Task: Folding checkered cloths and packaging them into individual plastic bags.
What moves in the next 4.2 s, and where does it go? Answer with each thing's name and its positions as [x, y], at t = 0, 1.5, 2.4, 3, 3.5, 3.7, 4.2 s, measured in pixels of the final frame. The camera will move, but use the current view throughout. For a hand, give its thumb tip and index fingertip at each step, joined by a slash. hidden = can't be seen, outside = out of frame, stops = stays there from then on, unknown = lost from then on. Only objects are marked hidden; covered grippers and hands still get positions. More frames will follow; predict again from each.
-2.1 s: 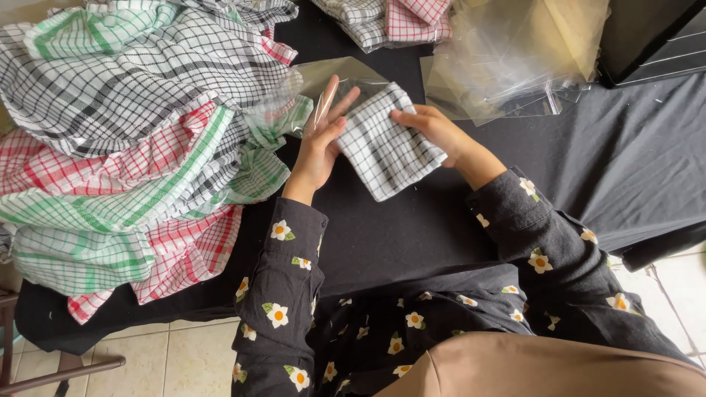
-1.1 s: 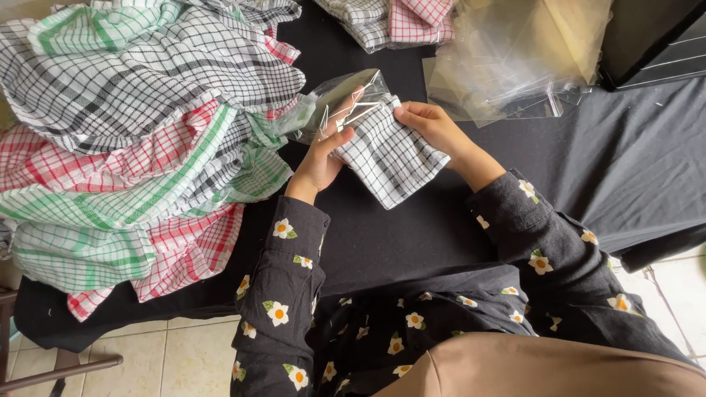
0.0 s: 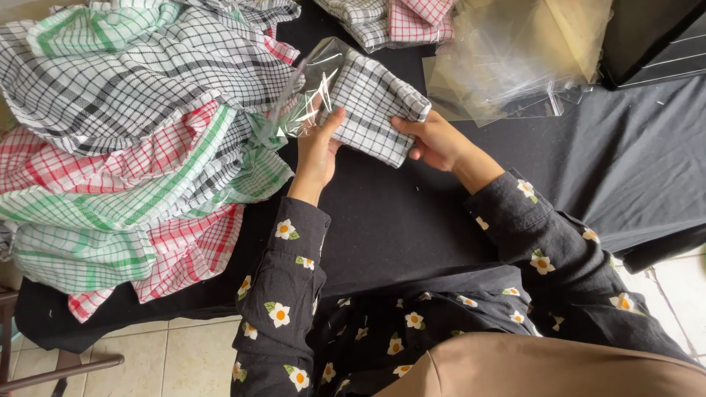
clear plastic bag: [325, 90] [335, 94] [342, 96] [351, 95] [353, 90] [350, 85] [342, 90]
left hand: [340, 110]/[324, 87] [356, 116]/[354, 93] [341, 102]/[345, 87] [327, 98]/[347, 83] [363, 121]/[362, 88] [388, 139]/[384, 89] [374, 132]/[357, 81]
right hand: [387, 116]/[387, 113] [394, 120]/[382, 112] [387, 116]/[382, 107] [374, 142]/[350, 117] [394, 108]/[372, 104] [408, 96]/[374, 108] [368, 150]/[356, 127]

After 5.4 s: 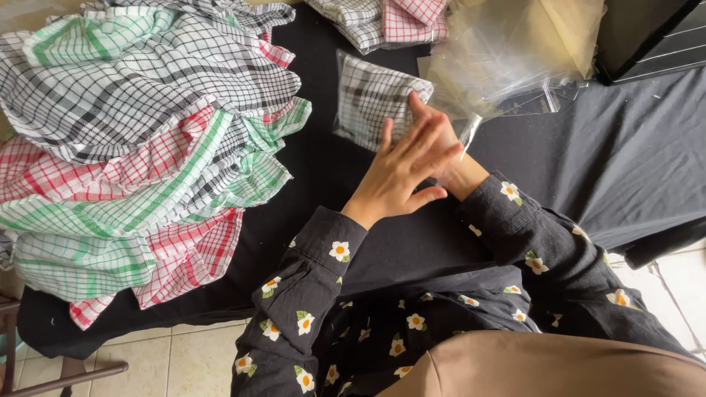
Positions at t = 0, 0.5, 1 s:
folded black-and-white checkered cloth: [377, 101] [372, 107] [369, 122]
clear plastic bag: [392, 105] [375, 107] [359, 109]
left hand: [452, 194]/[463, 146] [361, 126]/[366, 88] [337, 106]/[326, 84]
right hand: [426, 100]/[389, 107] [407, 96]/[404, 100] [398, 108]/[404, 123]

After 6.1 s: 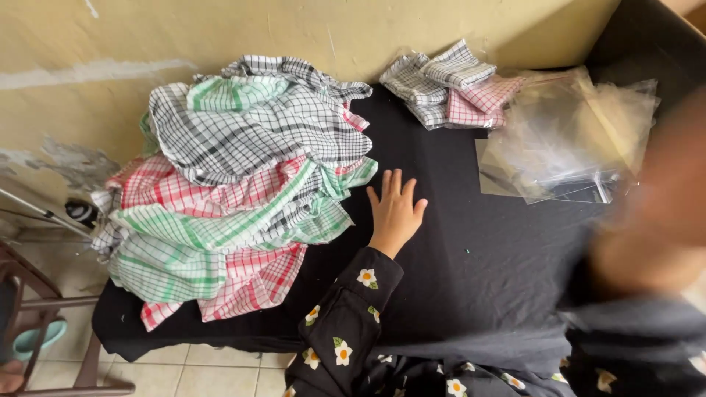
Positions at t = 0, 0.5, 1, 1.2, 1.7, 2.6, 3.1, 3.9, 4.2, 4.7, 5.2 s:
black-and-white checkered cloth: [303, 75] [307, 71] [334, 81] [367, 95] [405, 126] [445, 158] [452, 144] [500, 197] [473, 200] [478, 184] [469, 172]
left hand: [424, 202]/[413, 181] [347, 172]/[334, 148] [342, 174]/[327, 148] [343, 174]/[328, 148] [394, 185]/[378, 162] [412, 185]/[410, 185] [390, 185]/[388, 181] [417, 230]/[430, 213] [435, 247]/[452, 232] [422, 252]/[439, 234] [376, 174]/[375, 160]
right hand: [665, 224]/[658, 219] [340, 108]/[326, 94] [396, 119]/[382, 105] [455, 141]/[441, 129] [509, 142]/[505, 136] [539, 137]/[531, 132] [596, 125]/[611, 117] [679, 139]/[648, 137] [555, 171]/[554, 179] [569, 133]/[572, 137] [544, 158]/[554, 173]

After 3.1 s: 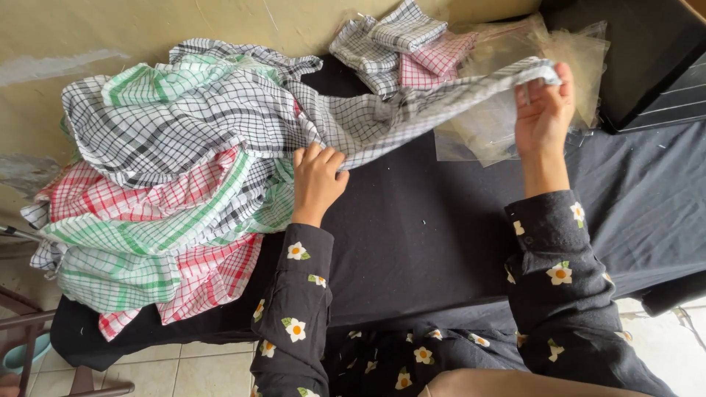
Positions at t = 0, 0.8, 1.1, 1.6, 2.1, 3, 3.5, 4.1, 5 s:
black-and-white checkered cloth: [397, 117] [448, 167] [424, 172] [428, 156] [421, 143] [422, 146] [423, 146] [413, 173] [408, 148]
left hand: [343, 166]/[340, 162] [369, 210]/[386, 190] [389, 224]/[408, 207] [378, 231]/[396, 211] [328, 156]/[326, 141] [346, 182]/[331, 147] [338, 175]/[333, 162] [333, 190]/[339, 191] [318, 163]/[298, 142]
right hand: [541, 80]/[554, 71] [620, 87]/[595, 88] [507, 132]/[508, 140] [519, 91]/[523, 95] [498, 120]/[510, 134] [494, 132]/[515, 132] [493, 129]/[514, 130] [497, 171]/[517, 172] [505, 124]/[521, 101]

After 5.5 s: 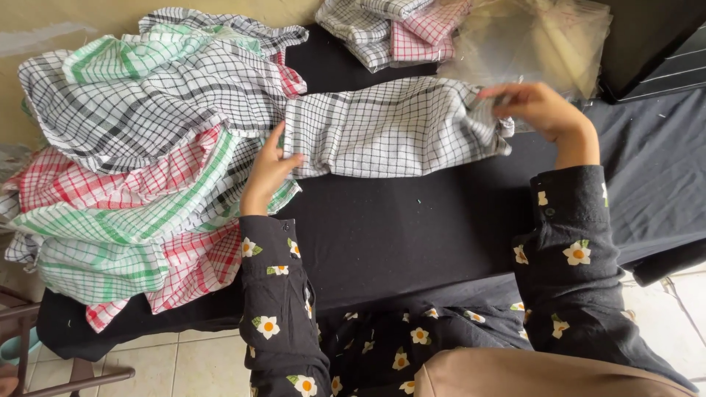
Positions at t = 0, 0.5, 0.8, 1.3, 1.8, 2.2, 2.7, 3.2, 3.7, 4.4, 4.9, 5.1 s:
black-and-white checkered cloth: [395, 129] [399, 141] [402, 139] [393, 136] [390, 135] [387, 139] [390, 137] [411, 165] [413, 162] [417, 164] [418, 150] [415, 152]
left hand: [304, 156]/[282, 122] [307, 148]/[287, 142] [316, 154]/[306, 148] [298, 148]/[273, 166] [297, 179]/[278, 147] [300, 189]/[269, 159] [299, 189]/[268, 161] [309, 189]/[284, 181] [303, 143]/[302, 128] [323, 155]/[313, 148] [349, 156]/[342, 150] [361, 188]/[354, 183]
right hand: [500, 116]/[480, 99] [485, 119]/[511, 129] [487, 98]/[498, 87] [493, 140]/[519, 145] [517, 125]/[514, 105] [505, 168]/[505, 135] [504, 127]/[503, 100] [522, 157]/[506, 140] [495, 113]/[520, 95] [489, 110]/[501, 105] [502, 93]/[508, 82] [503, 92]/[509, 86]

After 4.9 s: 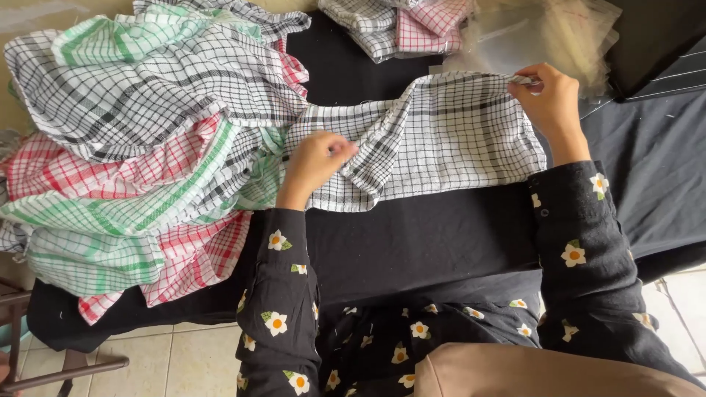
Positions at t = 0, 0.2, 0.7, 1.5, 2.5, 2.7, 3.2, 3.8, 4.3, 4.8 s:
black-and-white checkered cloth: [421, 143] [419, 146] [420, 142] [403, 151] [401, 153] [404, 150] [399, 122] [404, 127] [414, 142] [405, 138]
left hand: [353, 148]/[345, 141] [364, 182]/[357, 176] [357, 184]/[345, 186] [280, 135]/[273, 113] [302, 141]/[286, 151] [296, 136]/[284, 146] [301, 132]/[293, 111] [312, 196]/[321, 184] [340, 169]/[340, 165] [323, 135]/[310, 114]
right hand: [510, 87]/[516, 76] [511, 86]/[517, 80] [527, 78]/[531, 79] [507, 89]/[510, 87] [498, 108]/[503, 93] [510, 102]/[510, 90] [506, 93]/[515, 79] [520, 143]/[515, 128] [492, 117]/[496, 117] [472, 102]/[475, 83]

